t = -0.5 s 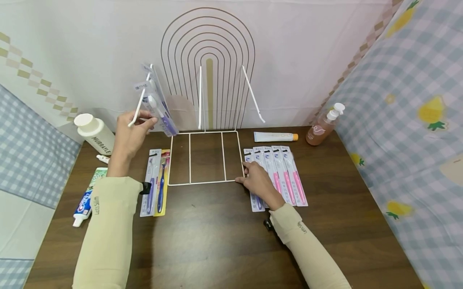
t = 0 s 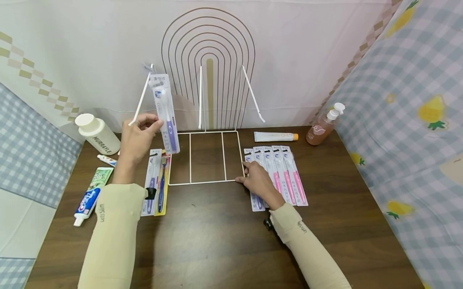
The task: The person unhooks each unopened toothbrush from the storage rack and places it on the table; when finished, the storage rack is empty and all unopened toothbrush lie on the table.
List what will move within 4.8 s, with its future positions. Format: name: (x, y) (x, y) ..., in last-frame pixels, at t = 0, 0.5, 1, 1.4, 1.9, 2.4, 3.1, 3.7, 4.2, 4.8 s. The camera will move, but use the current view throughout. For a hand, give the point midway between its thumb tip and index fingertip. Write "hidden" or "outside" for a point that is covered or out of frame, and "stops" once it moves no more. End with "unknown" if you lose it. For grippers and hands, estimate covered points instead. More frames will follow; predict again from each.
packaged purple toothbrush: (166, 121) (158, 151) (138, 176) (142, 180) stops
packaged purple toothbrush: (162, 83) (162, 83) (162, 83) (162, 83) (162, 83) (162, 83) (162, 83) (160, 96) (164, 97) (163, 102)
left hand: (164, 122) (157, 147) (137, 169) (141, 175) (141, 179) (140, 182) (148, 131) (160, 98) (162, 101) (164, 104)

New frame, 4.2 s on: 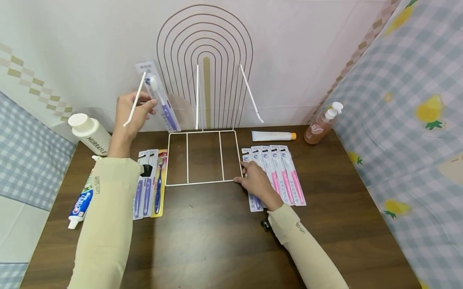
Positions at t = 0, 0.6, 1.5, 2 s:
packaged purple toothbrush: (159, 99) (161, 103) (138, 164) (128, 184)
left hand: (158, 101) (160, 104) (137, 153) (128, 171)

